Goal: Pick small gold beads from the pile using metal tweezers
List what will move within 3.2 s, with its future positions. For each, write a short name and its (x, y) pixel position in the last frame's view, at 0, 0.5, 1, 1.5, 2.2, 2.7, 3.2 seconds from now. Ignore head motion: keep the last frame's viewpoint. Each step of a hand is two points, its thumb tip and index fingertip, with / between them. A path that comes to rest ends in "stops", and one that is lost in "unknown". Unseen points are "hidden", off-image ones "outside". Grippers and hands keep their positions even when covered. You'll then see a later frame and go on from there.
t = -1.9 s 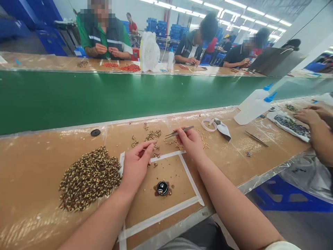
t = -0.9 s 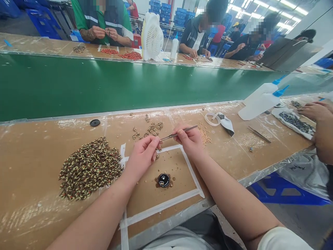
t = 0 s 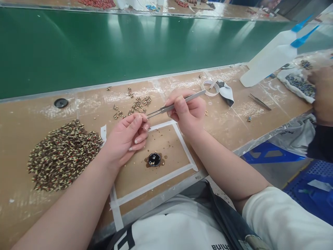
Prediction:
metal tweezers: (175, 105) (173, 104) (174, 103) (172, 109) (169, 107) (166, 112) (178, 127)
small gold bead: (145, 117) (146, 120) (148, 123) (148, 124) hidden hidden hidden
left hand: (146, 116)/(146, 124) (149, 118)/(149, 128) (152, 119)/(146, 130) (153, 122)/(145, 133) (151, 119)/(149, 129) (149, 123)/(150, 134) (149, 130)/(149, 140)
right hand: (178, 96)/(165, 107) (177, 94)/(164, 107) (177, 92)/(164, 106) (170, 102)/(162, 115) (174, 93)/(167, 107) (167, 102)/(162, 115) (156, 130)/(153, 127)

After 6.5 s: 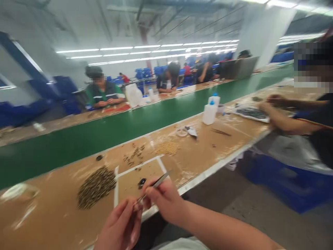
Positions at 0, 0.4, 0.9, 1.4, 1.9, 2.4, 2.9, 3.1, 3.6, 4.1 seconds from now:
metal tweezers: (153, 187) (143, 184) (138, 194) (136, 189) (135, 189) (137, 187) (148, 158) stops
small gold bead: hidden (129, 209) (123, 216) (126, 217) (127, 217) hidden hidden hidden hidden hidden
left hand: (135, 199)/(136, 216) (126, 202)/(133, 219) (120, 210)/(131, 224) (125, 210)/(132, 223) (126, 212)/(133, 225) (131, 205)/(134, 219) (136, 166)/(137, 173) (136, 164)/(139, 170) (141, 166)/(139, 176) (141, 165)/(139, 175)
right hand: (141, 191)/(139, 201) (134, 186)/(135, 198) (128, 199)/(129, 210) (127, 194)/(129, 208) (126, 194)/(130, 207) (126, 190)/(134, 204) (142, 159)/(145, 167) (143, 159)/(145, 165) (142, 157)/(143, 164) (142, 158)/(142, 165)

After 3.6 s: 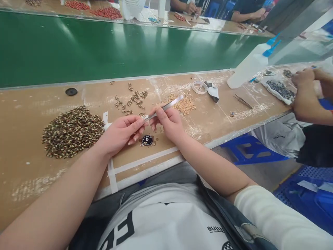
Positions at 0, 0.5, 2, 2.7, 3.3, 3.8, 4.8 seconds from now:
metal tweezers: (163, 108) (164, 109) (156, 114) (156, 114) (156, 112) (153, 117) (151, 118)
left hand: (147, 119)/(142, 131) (149, 119)/(142, 130) (140, 118)/(144, 114) (136, 121)/(138, 121) (140, 125)/(144, 126) (141, 128)/(144, 131) (141, 128)/(146, 130)
right hand: (157, 107)/(151, 117) (157, 108)/(149, 118) (146, 114)/(150, 127) (146, 114)/(149, 127) (146, 114)/(149, 125) (144, 117)/(149, 127) (140, 119)/(146, 127)

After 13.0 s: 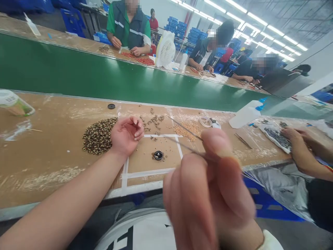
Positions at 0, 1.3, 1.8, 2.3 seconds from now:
metal tweezers: (200, 147) (172, 126) (179, 123) (177, 124)
left hand: (132, 118)/(135, 124) (148, 121)/(152, 122) (145, 121)/(148, 123) (141, 120)/(144, 122)
right hand: (214, 151)/(184, 147) (167, 124)/(166, 128) (175, 120)/(173, 125) (173, 122)/(171, 124)

